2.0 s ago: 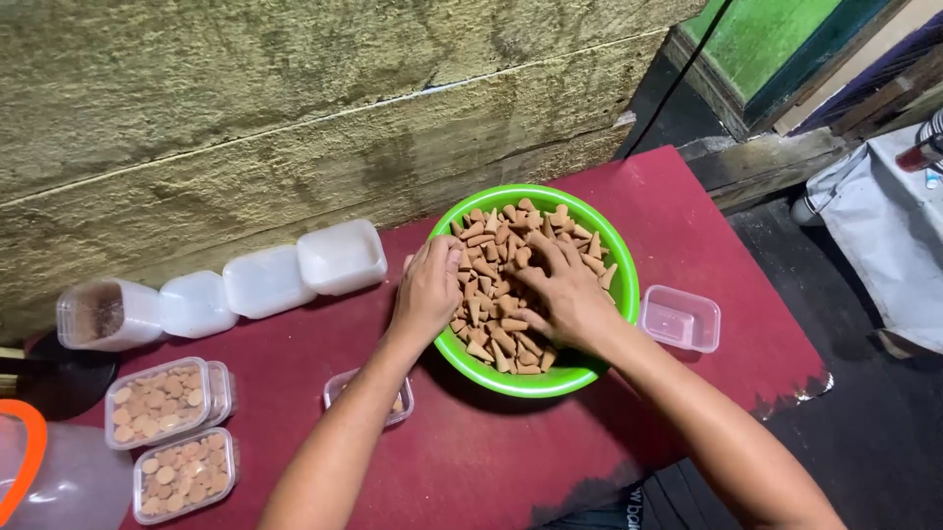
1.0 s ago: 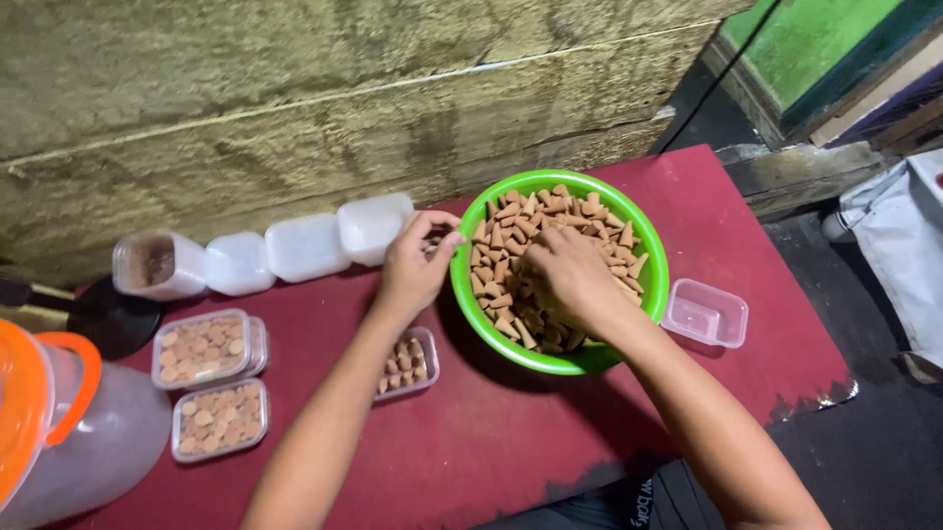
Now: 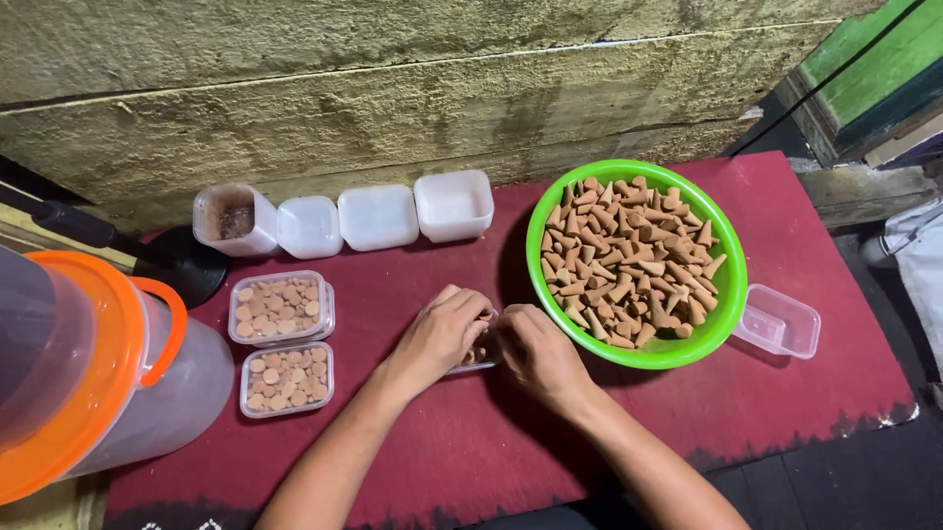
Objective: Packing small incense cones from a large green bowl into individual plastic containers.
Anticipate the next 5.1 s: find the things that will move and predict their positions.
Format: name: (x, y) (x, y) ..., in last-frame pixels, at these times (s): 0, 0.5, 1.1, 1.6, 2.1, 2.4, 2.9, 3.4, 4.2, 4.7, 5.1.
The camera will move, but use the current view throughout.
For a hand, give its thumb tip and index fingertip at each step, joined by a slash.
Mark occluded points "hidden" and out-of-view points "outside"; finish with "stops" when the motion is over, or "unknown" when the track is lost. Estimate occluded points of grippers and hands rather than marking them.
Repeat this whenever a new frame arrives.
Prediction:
left hand: (484, 324)/(489, 313) (480, 325)/(483, 318) (475, 330)/(483, 319) (472, 314)/(480, 312) (468, 297)/(465, 308) (527, 315)/(533, 309) (591, 270)/(576, 259) (635, 274)/(630, 257) (628, 258)/(630, 254) (604, 241)/(604, 234) (595, 246)/(605, 236)
right hand: (498, 336)/(494, 325) (492, 334)/(497, 333) (493, 336)/(498, 333) (495, 341)/(498, 332) (548, 357)/(562, 365) (653, 312)/(656, 315) (691, 271)/(690, 261) (694, 272)/(691, 264) (759, 268)/(750, 254) (667, 282)/(664, 274) (661, 276)/(654, 252)

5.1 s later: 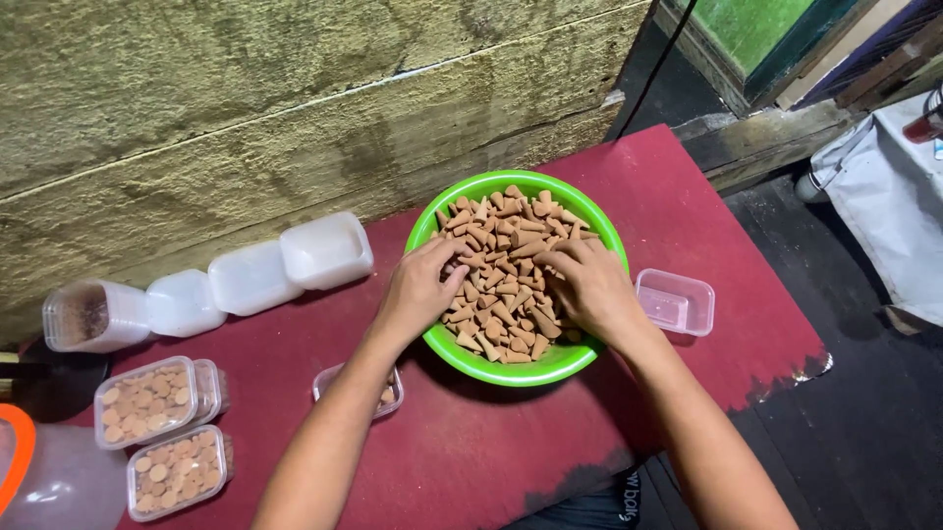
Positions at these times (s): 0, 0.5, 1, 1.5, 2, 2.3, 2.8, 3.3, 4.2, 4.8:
brown incense cone: (469, 261) (445, 275) (352, 371) (330, 381) (330, 381) (336, 384) (342, 387) (344, 388) hidden hidden
brown incense cone: hidden (551, 268) (417, 405) (388, 388) (388, 372) (389, 371) hidden hidden hidden hidden
left hand: (467, 269)/(473, 258) (452, 285)/(450, 262) (348, 386)/(352, 356) (332, 390)/(333, 371) (334, 393)/(333, 376) (338, 399)/(338, 382) (343, 401)/(343, 383) (345, 403)/(347, 385) (374, 422)/(367, 416) (370, 419)/(364, 409)
right hand: (550, 280)/(537, 259) (553, 266)/(547, 246) (424, 415)/(420, 388) (396, 396)/(393, 388) (395, 394)/(402, 390) (395, 396)/(404, 390) (395, 397)/(406, 387) (393, 400)/(400, 390) (405, 404)/(386, 383) (429, 402)/(406, 379)

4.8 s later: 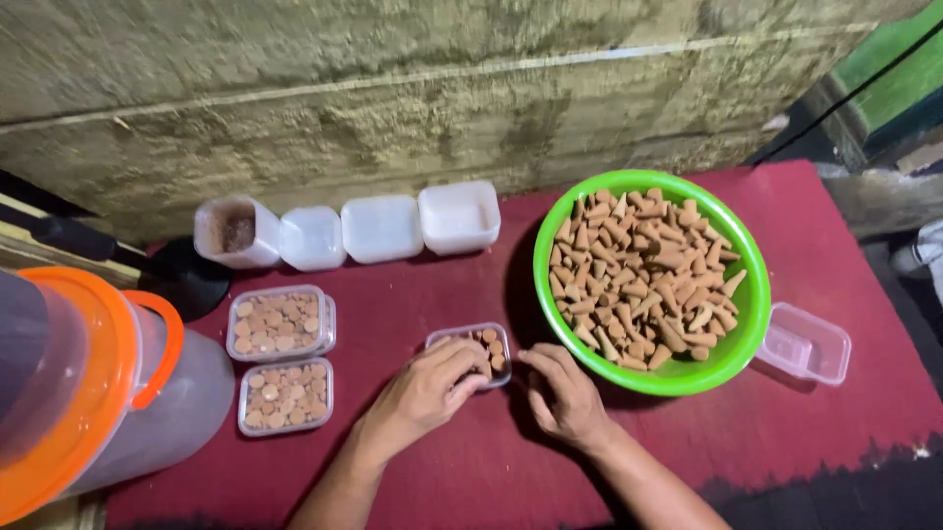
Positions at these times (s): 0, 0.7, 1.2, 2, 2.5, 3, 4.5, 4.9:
left hand: (489, 385)/(486, 373) (500, 387)/(494, 378) (493, 378)/(487, 375) (475, 371)/(483, 363) (481, 376)/(484, 369) (482, 373)/(481, 369) (596, 292)/(620, 277) (599, 265)/(621, 237)
right hand: (537, 382)/(523, 354) (520, 392)/(507, 360) (522, 386)/(503, 363) (519, 383)/(502, 368) (522, 386)/(506, 366) (523, 385)/(507, 366) (727, 270)/(717, 246) (675, 278)/(686, 271)

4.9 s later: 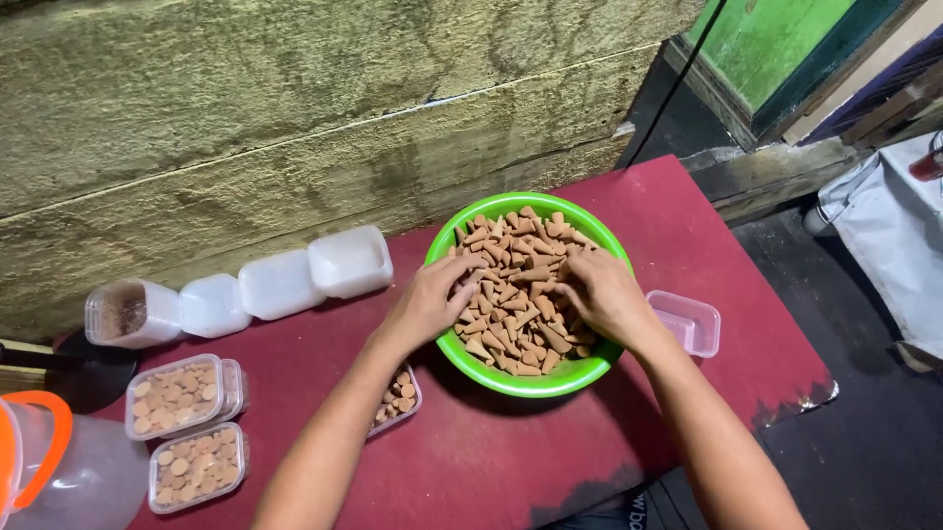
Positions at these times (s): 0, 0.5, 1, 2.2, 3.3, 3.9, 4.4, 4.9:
brown incense cone: hidden (558, 269) (567, 279) (381, 380) (376, 385) hidden hidden hidden
left hand: (476, 290)/(488, 262) (445, 294)/(449, 263) (471, 287)/(483, 270) (357, 400)/(359, 387) (355, 391)/(352, 396) (430, 345)/(421, 345) (477, 300)/(471, 288) (491, 291)/(498, 276)
right hand: (555, 288)/(564, 279) (570, 263)/(554, 240) (572, 280)/(574, 263) (387, 390)/(383, 381) (379, 388)/(384, 386) (569, 310)/(575, 309) (593, 300)/(583, 296) (585, 292)/(576, 279)

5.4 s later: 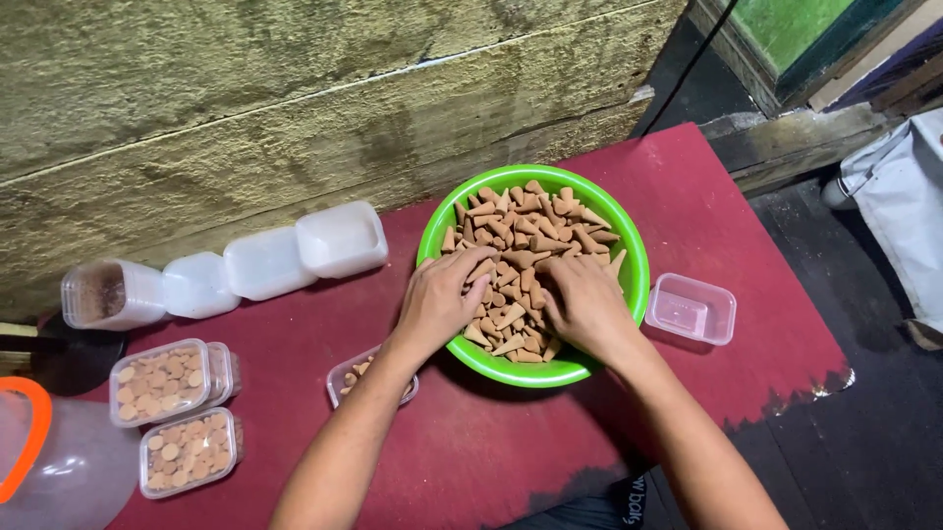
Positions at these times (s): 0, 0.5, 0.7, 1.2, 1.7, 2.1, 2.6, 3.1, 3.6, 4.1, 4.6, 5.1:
brown incense cone: hidden hidden (472, 255) (463, 267) (454, 264) (458, 266) (451, 261) (338, 352) (326, 383) (343, 384) hidden hidden
brown incense cone: hidden hidden hidden hidden hidden hidden hidden (474, 315) (359, 372) (353, 384) (345, 385) (340, 394)
left hand: (489, 276)/(497, 253) (485, 279)/(492, 256) (470, 266)/(469, 244) (471, 273)/(468, 259) (463, 269)/(461, 249) (468, 270)/(469, 250) (450, 277)/(454, 254) (342, 368)/(344, 337) (330, 397)/(329, 382) (346, 394)/(343, 389) (338, 391)/(340, 388) (313, 385)/(318, 384)
right hand: (544, 298)/(540, 276) (555, 305)/(538, 300) (555, 252)/(548, 248) (481, 223)/(482, 214) (526, 271)/(520, 245) (557, 278)/(545, 270) (535, 286)/(527, 279) (471, 325)/(468, 305) (358, 389)/(358, 379) (361, 392)/(363, 384) (350, 398)/(350, 390) (346, 404)/(348, 400)

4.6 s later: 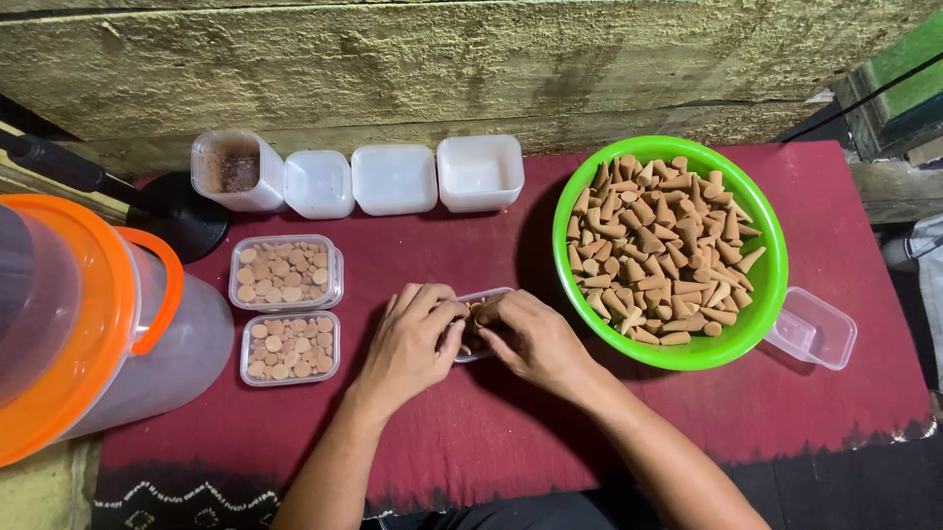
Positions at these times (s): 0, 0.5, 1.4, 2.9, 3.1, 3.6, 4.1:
left hand: (459, 323)/(461, 319) (443, 310)/(447, 310) (446, 309)/(446, 312) (668, 273)/(672, 255) (667, 274)/(678, 259) (663, 274)/(671, 256) (650, 245)/(665, 229)
right hand: (479, 331)/(480, 324) (464, 337)/(469, 333) (462, 336)/(470, 334) (755, 294)/(745, 285) (765, 295)/(754, 285) (730, 260)/(728, 244) (742, 260)/(736, 246)

